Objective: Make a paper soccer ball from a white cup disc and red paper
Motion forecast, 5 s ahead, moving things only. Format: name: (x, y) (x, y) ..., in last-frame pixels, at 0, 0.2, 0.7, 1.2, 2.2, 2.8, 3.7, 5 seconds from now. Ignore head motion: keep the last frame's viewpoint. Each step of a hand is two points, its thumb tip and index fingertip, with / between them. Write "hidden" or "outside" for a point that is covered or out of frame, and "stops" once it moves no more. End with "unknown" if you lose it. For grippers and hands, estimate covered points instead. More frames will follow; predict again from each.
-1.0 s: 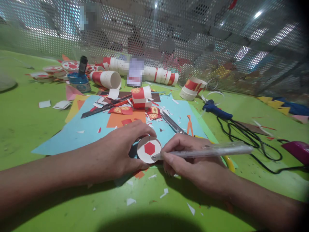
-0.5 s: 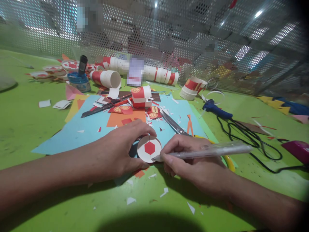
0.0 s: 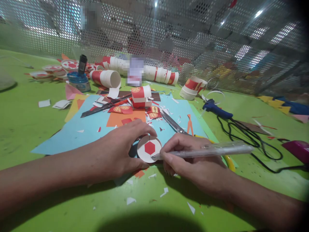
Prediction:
white cup disc with red hexagon: (149, 149) (150, 149) (150, 149) (150, 149) (152, 150) (156, 144) (150, 147) (150, 148)
translucent white pen: (203, 153) (203, 153) (204, 152) (203, 155) (221, 145) (208, 147) (205, 145) (200, 147)
left hand: (147, 161)/(153, 140) (146, 161)/(153, 140) (147, 160)/(155, 141) (145, 160)/(154, 141) (150, 160)/(161, 141) (152, 159)/(163, 133) (147, 161)/(151, 141) (148, 160)/(152, 141)
right hand: (164, 156)/(163, 161) (164, 159)/(164, 163) (164, 158)/(165, 162) (164, 161)/(164, 165) (179, 129)/(172, 127) (165, 143)/(166, 137) (166, 147)/(162, 152) (165, 152)/(163, 157)

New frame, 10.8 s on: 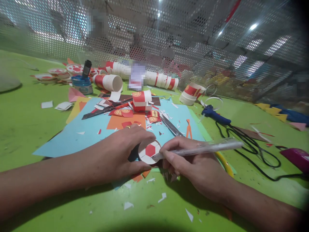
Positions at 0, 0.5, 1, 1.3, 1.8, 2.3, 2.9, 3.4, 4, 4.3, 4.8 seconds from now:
white cup disc with red hexagon: (150, 151) (150, 151) (150, 151) (150, 151) (150, 151) (151, 152) (152, 152) (157, 152) (158, 160) (156, 158) (152, 147)
translucent white pen: (197, 151) (197, 151) (198, 150) (197, 151) (198, 151) (197, 153) (220, 141) (201, 154) (210, 159) (209, 164) (211, 160)
right hand: (163, 155)/(162, 160) (163, 156)/(161, 160) (165, 157)/(163, 162) (164, 158)/(162, 162) (164, 158)/(162, 163) (163, 159)/(162, 164) (181, 132)/(170, 135) (165, 148)/(167, 140) (168, 145)/(173, 145) (164, 157)/(170, 151) (166, 150)/(170, 151)

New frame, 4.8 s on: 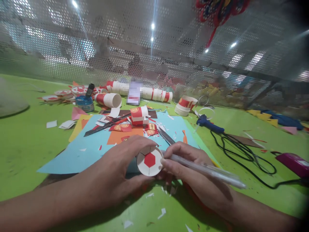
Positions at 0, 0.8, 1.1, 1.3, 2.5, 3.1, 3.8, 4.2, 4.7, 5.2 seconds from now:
translucent white pen: (202, 169) (197, 167) (205, 152) (195, 155) (194, 168) stops
right hand: (162, 163)/(166, 163) (164, 155)/(164, 156) (179, 141)/(164, 153) (171, 148)/(162, 166) (159, 169)/(160, 175) stops

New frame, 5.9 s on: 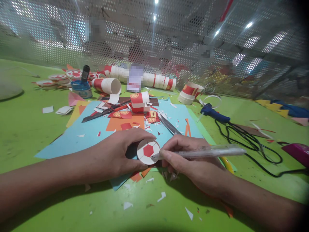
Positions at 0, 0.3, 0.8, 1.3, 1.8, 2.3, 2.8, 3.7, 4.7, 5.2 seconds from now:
translucent white pen: (198, 154) (198, 154) (198, 154) (198, 154) (198, 155) (199, 155) (198, 155) (200, 156) (198, 156) (227, 143)
right hand: (160, 155)/(162, 162) (159, 155)/(161, 162) (160, 154)/(162, 161) (160, 156)/(161, 162) (160, 156)/(162, 163) (160, 156)/(161, 162) (161, 159)/(163, 166) (161, 160)/(162, 166) (162, 160)/(163, 167) (182, 130)/(174, 137)

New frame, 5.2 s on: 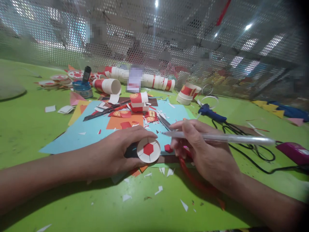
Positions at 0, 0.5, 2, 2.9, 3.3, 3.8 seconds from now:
white cup disc with red hexagon: (149, 150) (153, 155) (150, 147) (147, 148) stops
translucent white pen: (217, 138) (202, 147) (197, 150) (195, 148) (194, 151) (193, 152)
left hand: (148, 163)/(157, 142) (155, 168)/(166, 147) (149, 160)/(155, 139) (148, 160)/(154, 144) stops
right hand: (177, 127)/(170, 134) (159, 148)/(162, 140) (156, 146)/(162, 141) (157, 147)/(162, 155) (157, 152)/(160, 157) (156, 152)/(158, 157)

